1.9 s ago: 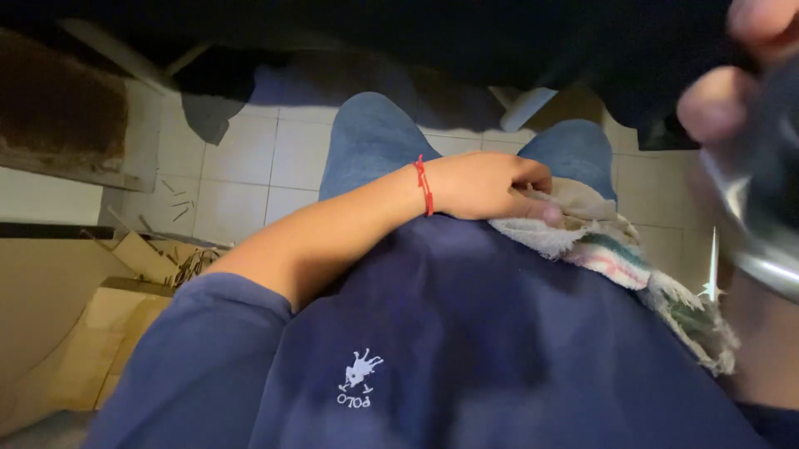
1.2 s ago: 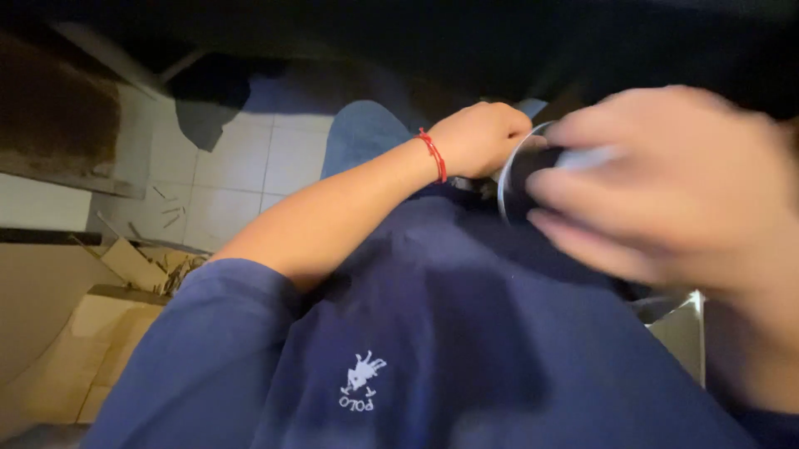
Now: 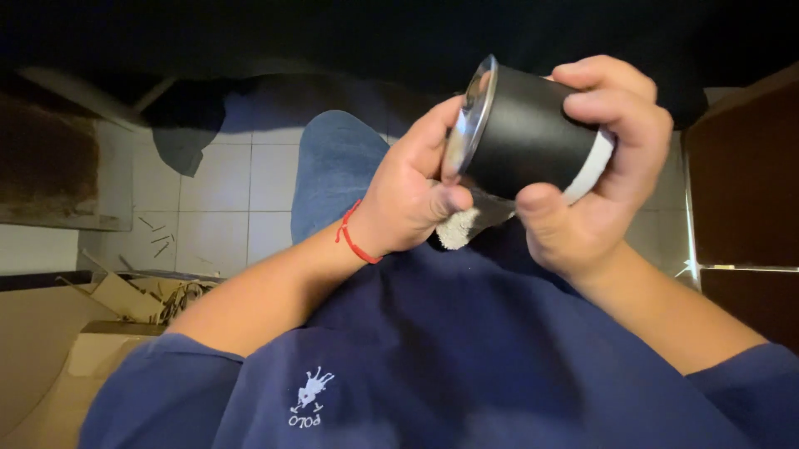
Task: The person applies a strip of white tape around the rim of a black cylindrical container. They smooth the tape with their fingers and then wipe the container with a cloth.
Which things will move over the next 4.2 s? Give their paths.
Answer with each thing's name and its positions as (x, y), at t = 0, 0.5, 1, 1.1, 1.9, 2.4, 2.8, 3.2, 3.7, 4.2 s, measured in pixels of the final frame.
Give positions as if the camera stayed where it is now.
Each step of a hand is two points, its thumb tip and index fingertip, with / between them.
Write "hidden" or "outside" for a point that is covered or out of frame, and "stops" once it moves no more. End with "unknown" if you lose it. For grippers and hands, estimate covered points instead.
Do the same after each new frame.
black cup with steel rim and white tape band: (531, 131) (506, 116) (508, 101) (512, 110) (501, 140) (500, 149) (485, 168) (474, 183) (486, 147) (452, 153)
left hand: (457, 197)/(491, 100) (477, 149)/(491, 101) (488, 185)/(450, 70) (483, 194)/(455, 77) (452, 199)/(445, 121) (448, 197)/(462, 144) (449, 205)/(436, 123) (461, 149)/(445, 179) (416, 161)/(431, 47) (472, 210)/(457, 104)
right hand: (529, 191)/(575, 105) (533, 160)/(540, 82) (543, 136)/(457, 123) (528, 160)/(457, 134) (518, 153)/(478, 147) (557, 143)/(480, 124) (536, 158)/(457, 138) (502, 178)/(443, 157) (526, 158)/(442, 143) (505, 197)/(489, 78)

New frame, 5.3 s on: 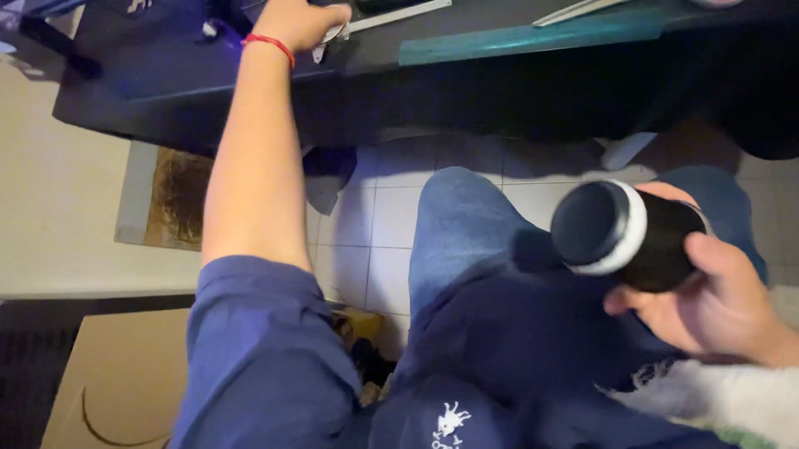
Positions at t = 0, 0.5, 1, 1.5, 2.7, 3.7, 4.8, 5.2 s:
black cup with steel rim and white tape band: (630, 237) (615, 226) (605, 215) (600, 212) (630, 217) (605, 245) (594, 253) (592, 253)
thin brown ring: (332, 32) (332, 32) (332, 32) (365, 21) (557, 190) (531, 249) (540, 246) (540, 248)
metal caliper: (375, 21) (386, 15) (419, 15) (433, 39) stops
left hand: (344, 22)/(324, 23) (351, 26)/(326, 5) (353, 30)/outside (369, 40)/(375, 31) (566, 269)/(556, 237) (561, 285)/(570, 194) (556, 294)/(570, 202) (557, 294)/(574, 205)
right hand: (692, 240)/(643, 191) (656, 259)/(655, 184) (626, 265)/(658, 180) (625, 254)/(650, 178) (648, 269)/(691, 184) (621, 287)/(640, 200) (612, 295)/(630, 209) (612, 293)/(623, 207)

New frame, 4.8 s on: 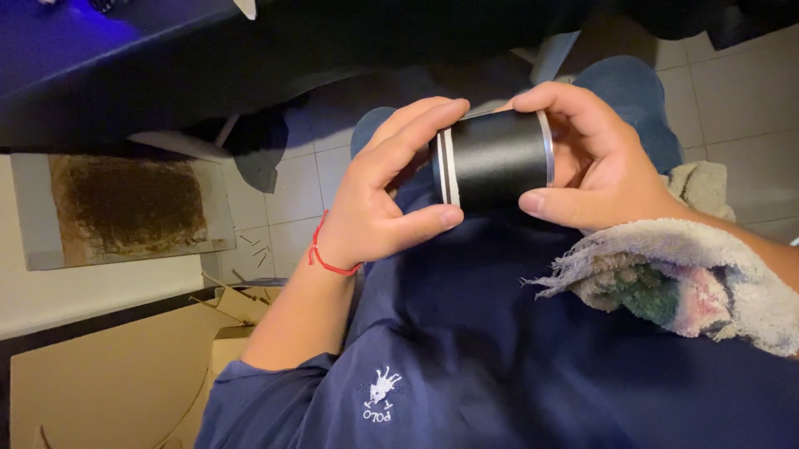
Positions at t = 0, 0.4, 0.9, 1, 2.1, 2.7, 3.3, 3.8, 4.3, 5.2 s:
black cup with steel rim and white tape band: (494, 160) (493, 160) (498, 149) (493, 153) (508, 177) (504, 183) (506, 180) (509, 189) (497, 192) (504, 198)
thin brown ring: (444, 166) (444, 168) (458, 152) (456, 156) (455, 183) (452, 192) (451, 188) (462, 201) (437, 202) (441, 209)
left hand: (463, 210)/(459, 110) (465, 210)/(464, 112) (452, 212)/(443, 105) (454, 210)/(444, 118) (461, 251)/(449, 159) (459, 238)/(452, 151) (451, 233)/(448, 142) (457, 234)/(459, 182) (452, 229)/(441, 174) (451, 230)/(453, 214)
right hand: (522, 199)/(523, 106) (521, 198)/(518, 106) (532, 159)/(519, 92) (531, 155)/(515, 96) (532, 232)/(552, 139) (530, 237)/(551, 154) (530, 238)/(559, 164) (525, 237)/(514, 132) (510, 247)/(510, 157) (510, 251)/(514, 167)

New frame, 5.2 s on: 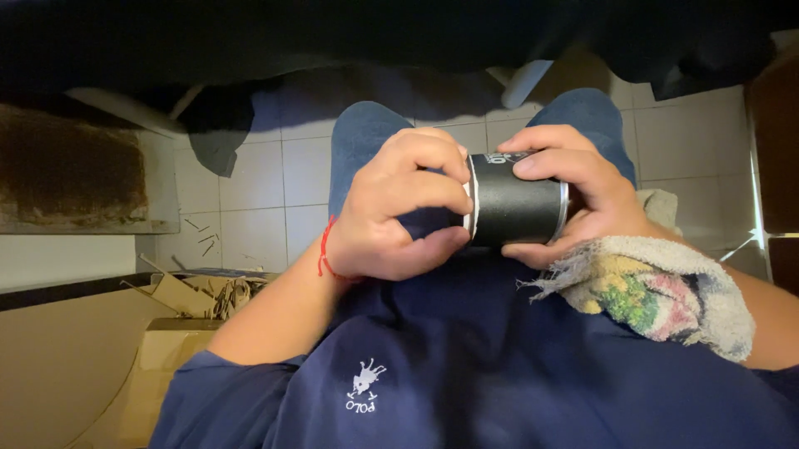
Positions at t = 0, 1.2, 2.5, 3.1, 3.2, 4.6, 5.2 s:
black cup with steel rim and white tape band: (514, 200) (501, 205) (495, 205) (504, 207) (504, 204) (503, 178) (485, 177)
thin brown ring: (472, 200) (463, 205) (460, 209) (452, 212) (454, 208) (469, 180) (447, 183)
left hand: (465, 224)/(466, 209) (462, 231)/(456, 177) (464, 256)/(465, 178) (463, 255)/(460, 168) (465, 258)/(462, 166) (467, 221)/(471, 140) (454, 224)/(450, 146)
right hand: (505, 253)/(525, 172) (504, 259)/(508, 161) (505, 260)/(500, 163) (508, 255)/(511, 161) (507, 257)/(512, 162) (511, 201)/(500, 140) (495, 229)/(492, 118)

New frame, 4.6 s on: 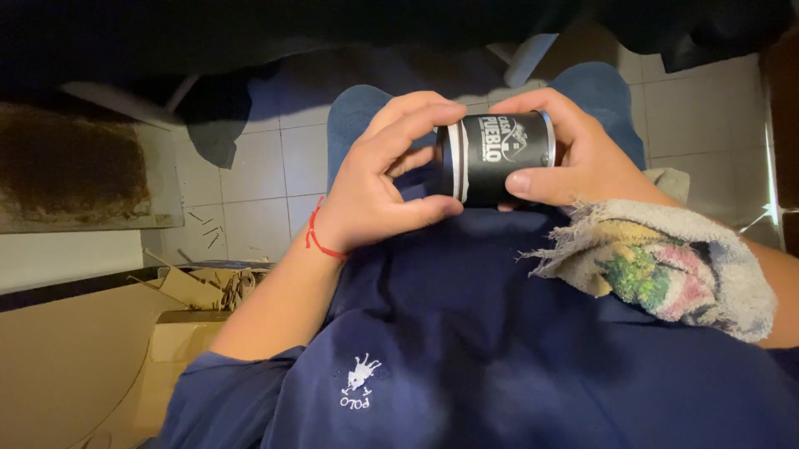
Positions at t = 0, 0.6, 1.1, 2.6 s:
black cup with steel rim and white tape band: (497, 157) (478, 157) (488, 158) (488, 129)
thin brown ring: (461, 161) (439, 165) (452, 166) (456, 130)
left hand: (461, 204)/(461, 118) (447, 208)/(440, 125) (448, 201)/(440, 131) (432, 164)/(435, 92)
right hand: (507, 182)/(495, 118) (491, 212)/(485, 94) (507, 174)/(486, 121) (511, 128)/(500, 92)

